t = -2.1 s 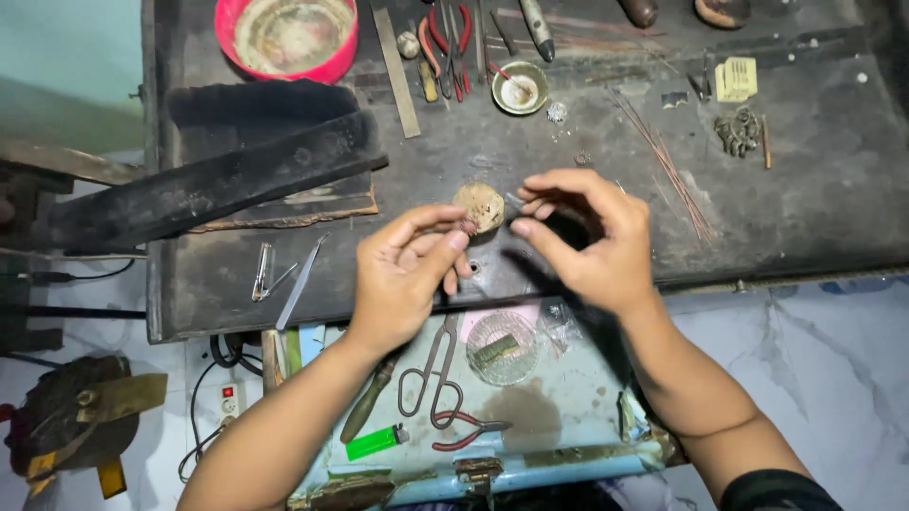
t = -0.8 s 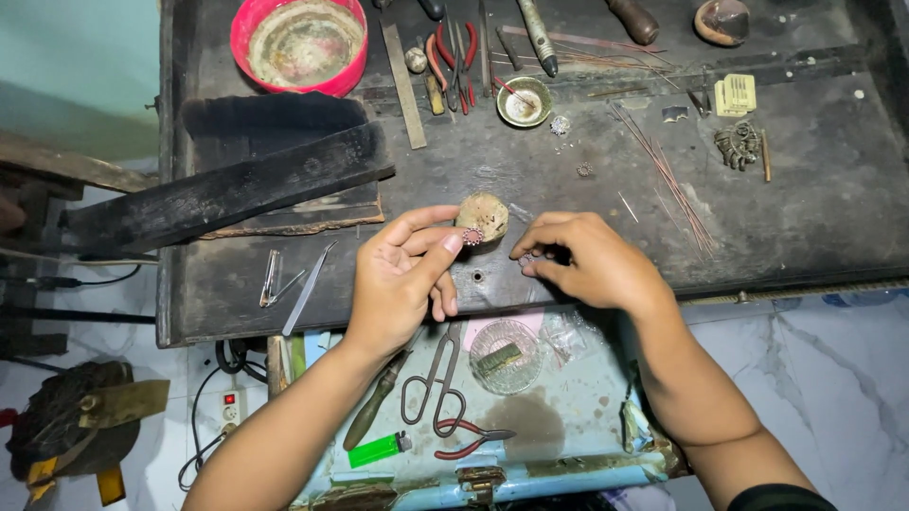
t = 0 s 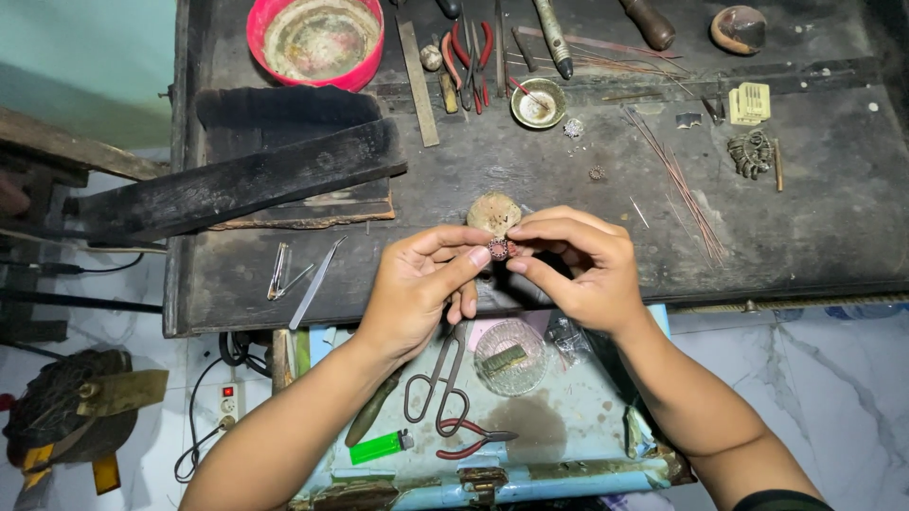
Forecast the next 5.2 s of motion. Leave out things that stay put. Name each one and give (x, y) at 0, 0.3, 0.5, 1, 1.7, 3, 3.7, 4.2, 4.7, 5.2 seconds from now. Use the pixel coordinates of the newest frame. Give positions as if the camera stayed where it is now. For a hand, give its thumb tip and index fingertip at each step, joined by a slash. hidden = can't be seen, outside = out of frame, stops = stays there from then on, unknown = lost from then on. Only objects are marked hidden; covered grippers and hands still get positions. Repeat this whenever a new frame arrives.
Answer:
small ornate copper jewelry setting: (497, 250) (498, 255) (498, 255) (498, 255) (496, 247) (497, 249) (513, 266) (507, 261) (503, 253) (505, 254)
small copper ring piece: hidden (514, 253) (513, 255) (514, 252) (545, 216) (527, 257) (593, 182) (543, 246) (529, 260) hidden
left hand: (479, 255)/(484, 237) (480, 250)/(484, 238) (481, 250)/(486, 239) (481, 253)/(484, 243) (480, 254)/(483, 243) (481, 254)/(482, 245) (507, 264)/(508, 251) (498, 268)/(500, 255) (491, 260)/(492, 248) (495, 260)/(497, 246)
right hand: (508, 258)/(514, 239) (507, 259)/(512, 243) (508, 260)/(512, 245) (513, 257)/(514, 244) (541, 223)/(547, 196) (527, 265)/(545, 218) (588, 192)/(607, 181) (547, 259)/(540, 238) (539, 266)/(532, 255) (528, 262)/(529, 248)

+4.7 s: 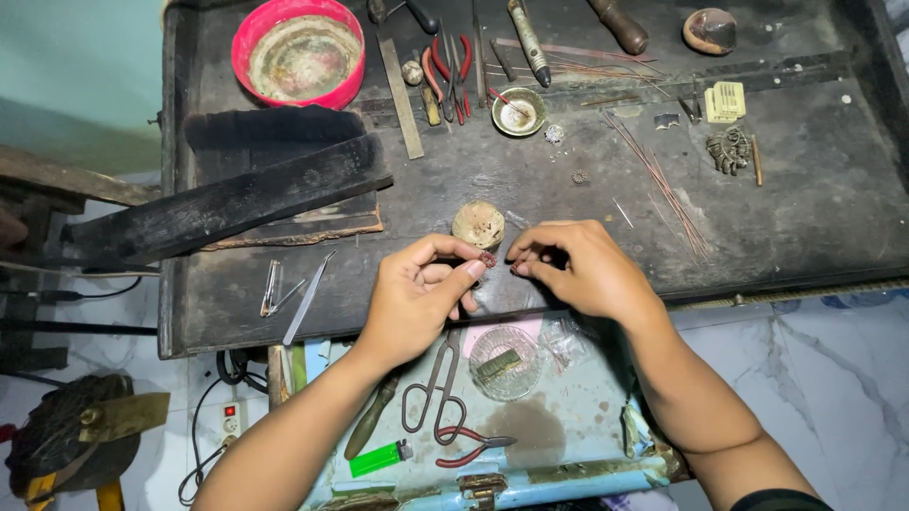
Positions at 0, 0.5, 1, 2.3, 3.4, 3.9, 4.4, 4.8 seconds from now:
small ornate copper jewelry setting: (487, 260) (488, 261) (483, 263) (541, 239) (544, 205) (536, 206) stops
large rusty metal scissors: (445, 362) (445, 362) (445, 362) (401, 406) (467, 279) stops
left hand: (476, 267)/(476, 256) (478, 267)/(480, 253) (470, 265)/(472, 253) (388, 439)/(366, 430) (452, 337)/(463, 313) (446, 337)/(461, 312) (441, 337)/(452, 314) (441, 336)/(445, 324)
right hand: (524, 271)/(517, 260) (512, 268)/(512, 254) (494, 264)/(489, 258) (549, 253)/(546, 231) (544, 225)/(554, 192) (535, 227)/(546, 198) (536, 229)/(546, 203) (537, 230)/(546, 207)

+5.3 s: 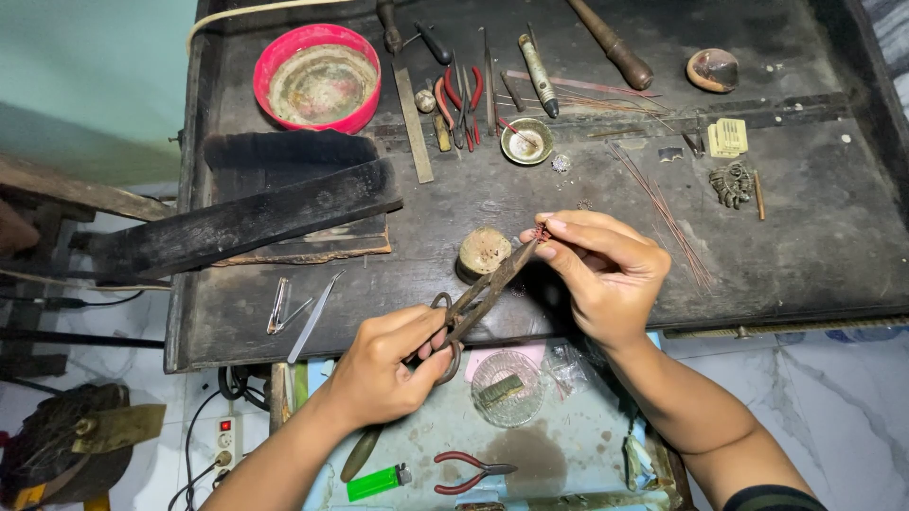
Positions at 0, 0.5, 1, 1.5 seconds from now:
small ornate copper jewelry setting: (543, 233) (541, 235) (552, 219) (550, 207)
large rusty metal scissors: (476, 298) (475, 300) (407, 253) (398, 346)
left hand: (444, 353)/(451, 337) (445, 351)/(447, 345) (404, 302)/(396, 296) (379, 390)/(367, 377)
right hand: (542, 250)/(551, 230) (542, 251)/(551, 231) (549, 224)/(569, 209) (548, 221)/(564, 202)

